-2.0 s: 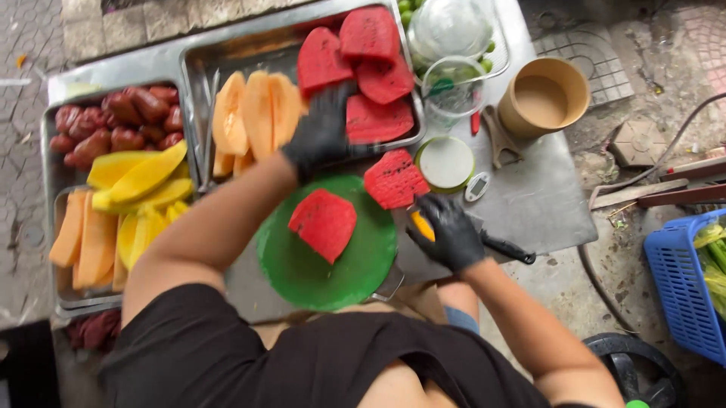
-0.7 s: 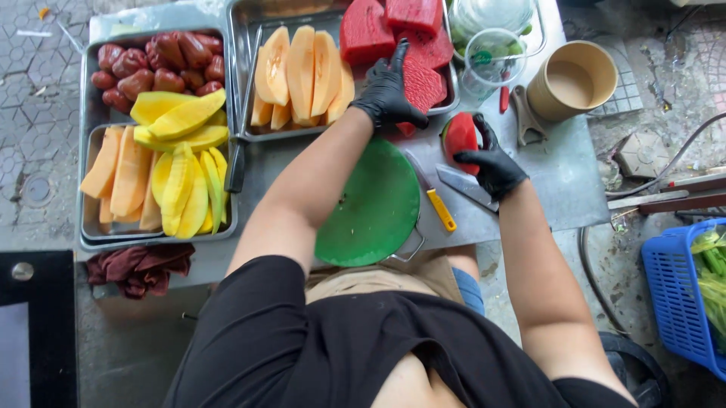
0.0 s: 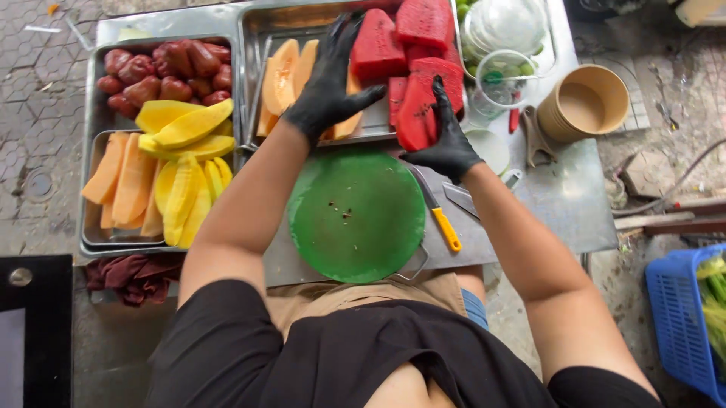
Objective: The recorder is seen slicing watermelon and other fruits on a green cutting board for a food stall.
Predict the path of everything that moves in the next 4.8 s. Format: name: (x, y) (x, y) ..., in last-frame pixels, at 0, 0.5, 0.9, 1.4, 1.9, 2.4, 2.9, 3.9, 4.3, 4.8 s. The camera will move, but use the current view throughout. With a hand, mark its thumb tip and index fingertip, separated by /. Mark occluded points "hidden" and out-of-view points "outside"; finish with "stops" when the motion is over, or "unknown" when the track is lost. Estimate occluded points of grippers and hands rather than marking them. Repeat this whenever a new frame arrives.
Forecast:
watermelon slice with dark seeds: (416, 113) (376, 110) (376, 89) stops
yellow-handled knife: (438, 212) (438, 212) (432, 204) (437, 197) stops
large black-handled knife: (463, 202) (463, 202) (463, 202) (497, 205) (476, 235) (392, 248) (340, 245) (680, 171) (584, 170) (447, 161)
maroon cloth: (133, 277) (133, 277) (133, 277) (133, 277) (133, 277) (133, 277) (133, 277) (133, 277) (133, 277) (152, 233)
left hand: (380, 104)/(364, 26) (280, 248)/(247, 195) (302, 231)/(292, 203) (376, 233)/(374, 201) (313, 209)/(307, 182) (319, 218)/(309, 191) (366, 214)/(341, 183) (117, 221)/(125, 152) (144, 218)/(134, 195) (190, 232)/(139, 224)
right hand: (404, 158)/(440, 81) (387, 139)/(362, 71) (430, 229)/(442, 203) (516, 182)/(521, 173) (489, 248)/(490, 220) (413, 255)/(408, 237) (373, 263)/(369, 245) (657, 191)/(674, 166) (585, 207)/(588, 183) (471, 182)/(468, 157)

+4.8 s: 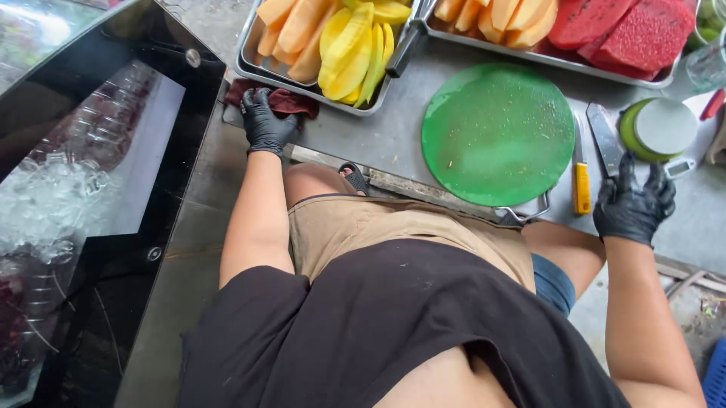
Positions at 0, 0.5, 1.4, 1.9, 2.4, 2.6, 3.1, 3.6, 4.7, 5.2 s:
large black-handled knife: (608, 153) (603, 200) stops
maroon cloth: (276, 101) (423, 144) (512, 160) (454, 183) (421, 195) (425, 189) (470, 181) (449, 184) (486, 149) (448, 126)
left hand: (304, 117)/(267, 88) (419, 161)/(419, 120) (514, 195)/(539, 164) (453, 215)/(475, 184) (419, 221)/(434, 193) (420, 220)/(437, 191) (464, 208)/(481, 175) (446, 211)/(463, 181) (471, 131)/(493, 111) (442, 105)/(462, 100)
right hand: (605, 190)/(620, 162) (518, 180)/(535, 152) (523, 199)/(555, 179) unknown

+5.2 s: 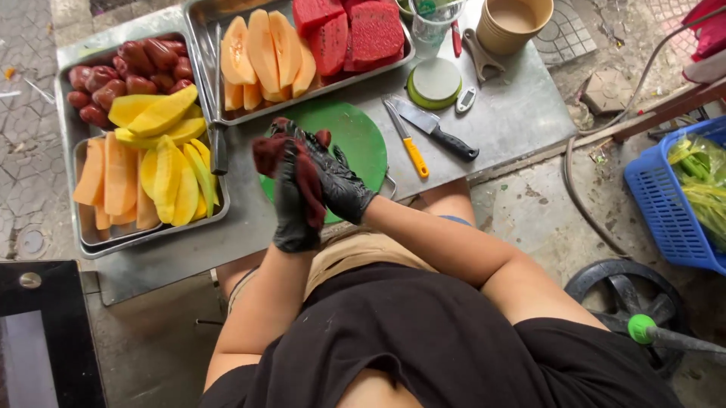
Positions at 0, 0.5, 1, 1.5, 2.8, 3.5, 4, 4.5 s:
yellow-handled knife: (407, 141) (407, 141) (407, 141) (407, 141) (407, 141) (407, 141) (396, 149) (376, 140)
large black-handled knife: (432, 128) (443, 121) (370, 177) (434, 127) (403, 133) (403, 133) (405, 134) (371, 130)
maroon cloth: (293, 168) (316, 158) (331, 142) (278, 147) (89, 312) (158, 274) (143, 268) (143, 268)
left hand: (280, 157)/(294, 142) (274, 139)/(315, 119) (324, 121)/(331, 114) (252, 134)/(273, 119) (93, 295)/(79, 300) (178, 269)/(139, 277) (198, 273)/(167, 260) (263, 241)/(240, 217)
right hand: (307, 163)/(298, 134) (455, 150)/(465, 137) (385, 198)/(386, 183) (443, 149)/(454, 143) (429, 168)/(430, 140) (432, 150)/(437, 133) (418, 175)/(432, 139) (390, 162)/(394, 147)

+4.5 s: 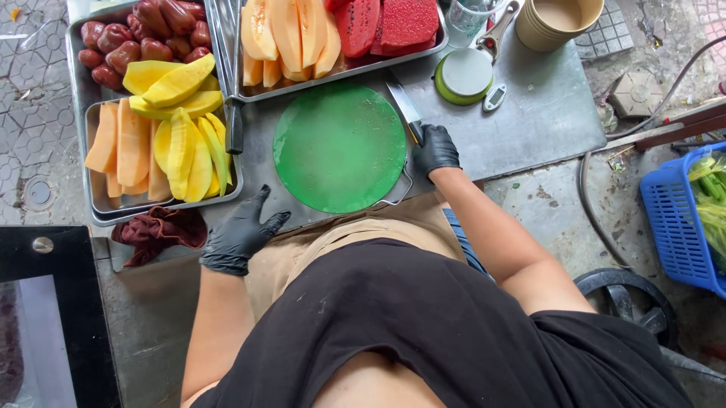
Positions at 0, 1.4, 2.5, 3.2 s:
yellow-handled knife: (411, 122) (516, 90) stops
large black-handled knife: (408, 111) (533, 92) stops
green digital kitchen scale: (466, 77) (466, 77) (466, 77) (445, 135)
left hand: (285, 216)/(261, 188) (287, 216)/(271, 191) (267, 226)/(247, 196) (279, 226)/(265, 195)
right hand: (419, 146)/(425, 132) (468, 142)/(475, 122) (551, 36)/(562, 10) (448, 145)/(498, 118)

